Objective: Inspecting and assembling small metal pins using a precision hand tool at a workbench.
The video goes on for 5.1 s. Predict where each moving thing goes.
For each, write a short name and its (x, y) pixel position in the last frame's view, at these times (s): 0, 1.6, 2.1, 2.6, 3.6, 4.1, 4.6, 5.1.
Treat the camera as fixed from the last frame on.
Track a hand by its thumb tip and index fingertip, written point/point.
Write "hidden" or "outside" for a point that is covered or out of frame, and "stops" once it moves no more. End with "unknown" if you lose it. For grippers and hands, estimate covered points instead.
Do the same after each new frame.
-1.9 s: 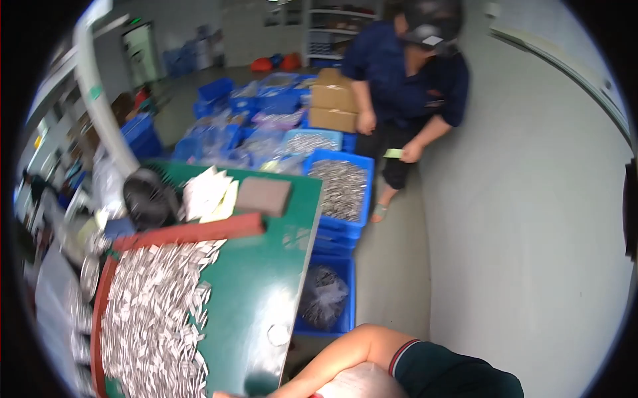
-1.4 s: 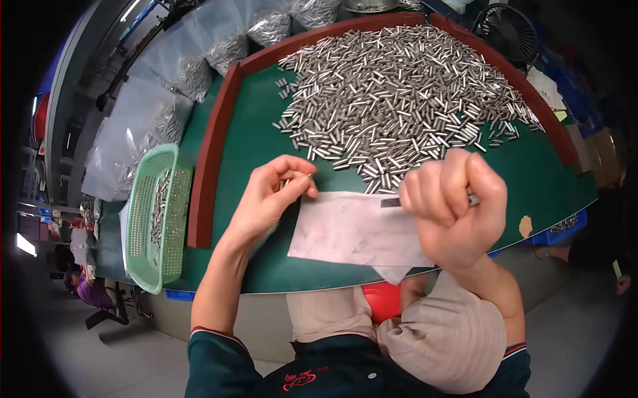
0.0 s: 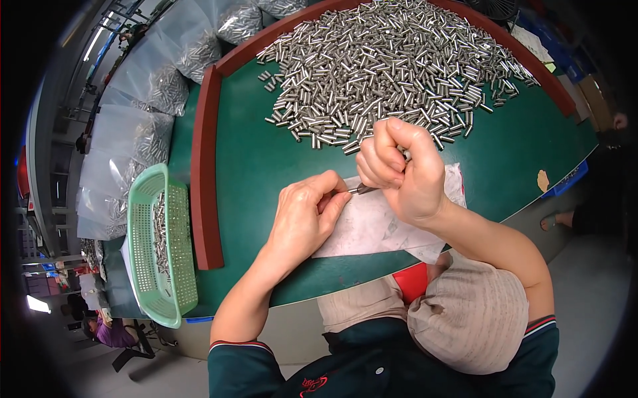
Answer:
dark metal hand tool: hidden hidden (373, 187) (373, 188) (378, 184) (385, 176) (349, 158) (341, 176)
small steel pin: (353, 190) (352, 192) (310, 164) hidden hidden hidden hidden hidden
small steel pin: hidden hidden hidden hidden (312, 166) (316, 173) (333, 193) (333, 193)
left hand: (342, 198)/(332, 197) (342, 196)/(335, 195) (301, 164)/(305, 161) (280, 143)/(279, 147) (309, 169)/(312, 166) (314, 175)/(313, 175) (323, 198)/(318, 197) (323, 199)/(317, 198)

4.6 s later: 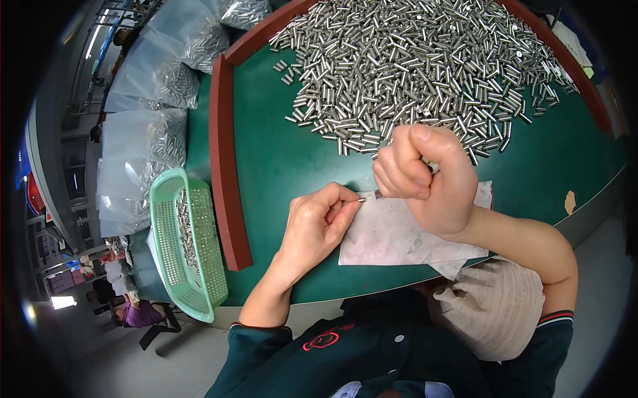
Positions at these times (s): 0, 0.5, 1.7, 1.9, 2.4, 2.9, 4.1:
dark metal hand tool: (381, 194) (372, 206) hidden hidden (391, 189) stops
small steel pin: (361, 200) (361, 200) (361, 200) (363, 196) (323, 172) (319, 173) hidden
left hand: (351, 205)/(346, 204) (351, 205)/(345, 205) (353, 203)/(346, 204) (354, 201)/(348, 201) (316, 172)/(328, 170) (309, 166)/(324, 167) (362, 192)/(358, 188)
right hand: (410, 125)/(427, 179) (393, 146)/(410, 188) (376, 168)/(398, 204) (376, 162)/(397, 198) (431, 114)/(443, 160) (425, 114)/(440, 157) (420, 113)/(434, 158)

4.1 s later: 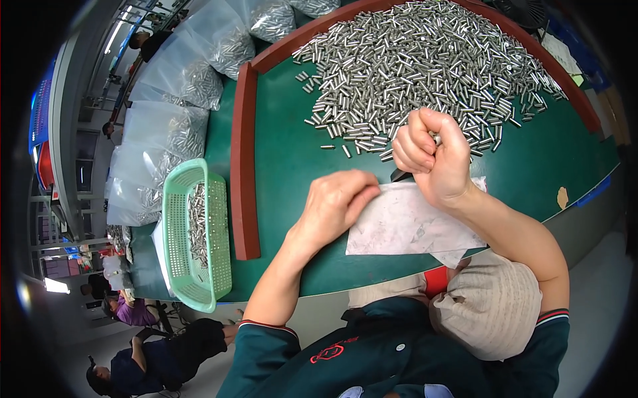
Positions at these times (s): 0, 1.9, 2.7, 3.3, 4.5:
dark metal hand tool: (401, 175) hidden (386, 194) hidden (385, 192)
small steel pin: hidden (371, 193) (346, 166) hidden hidden
small steel pin: (346, 151) (346, 151) (346, 151) (343, 158) (375, 193)
left hand: (370, 186)/(367, 182) (367, 199)/(360, 200) (338, 167)/(348, 161) (334, 161)/(332, 155) (362, 198)/(359, 197)
right hand: (421, 111)/(432, 148) (393, 162)/(406, 189) (399, 143)/(416, 178) unknown

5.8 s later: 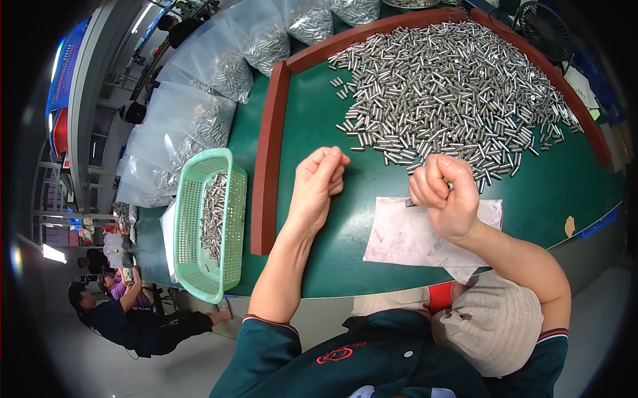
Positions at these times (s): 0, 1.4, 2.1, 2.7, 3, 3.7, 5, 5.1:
small steel pin: hidden (398, 209) (399, 209) (383, 191) (372, 180) hidden hidden hidden
left hand: (334, 153)/(343, 162) (389, 213)/(385, 211) (387, 213)/(383, 212) (391, 212)/(383, 213) (368, 179)/(369, 184) (354, 160)/(359, 176) (376, 216)/(372, 207) (380, 216)/(373, 209)

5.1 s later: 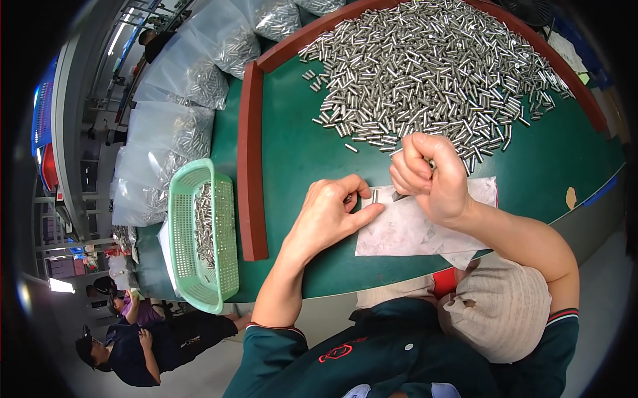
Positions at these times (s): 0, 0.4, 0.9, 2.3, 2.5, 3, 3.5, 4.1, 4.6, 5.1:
small steel pin: (351, 148) (351, 148) (351, 148) (351, 148) (351, 148) (379, 191) (383, 196) (382, 196) (340, 173) (343, 170)
handful of steel pins: hidden (352, 203) (353, 205) (327, 174) (326, 164) (348, 198) (352, 203) (352, 203) (339, 189) (336, 186)
left hand: (369, 207)/(361, 200) (371, 204)/(363, 204) (371, 204)/(364, 206) (323, 150)/(337, 162) (343, 149)/(344, 145) (367, 190)/(359, 189) (372, 200)/(364, 199) (371, 200)/(363, 199) (334, 172)/(336, 179) (340, 166)/(353, 159)

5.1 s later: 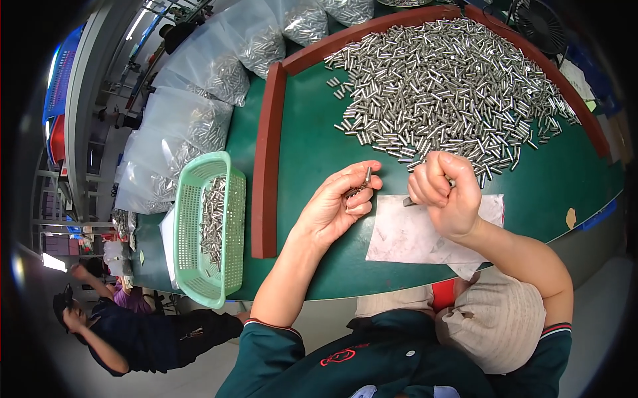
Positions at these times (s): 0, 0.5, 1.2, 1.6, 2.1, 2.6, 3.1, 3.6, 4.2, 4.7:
dark metal hand tool: (410, 202) (412, 201) (413, 203) (413, 204) (414, 205) (414, 204) (422, 205) (443, 219) (423, 219) hidden
handful of steel pins: (354, 191) (338, 190) hidden hidden hidden hidden hidden hidden hidden hidden
left hand: (360, 173)/(372, 167) (343, 161)/(357, 163) (232, 164)/(224, 151) (337, 166)/(353, 138) (356, 167)/(356, 157) (353, 160)/(360, 155) (358, 149)/(362, 154) (335, 135)/(330, 139) (344, 148)/(351, 141) (346, 143)/(364, 144)

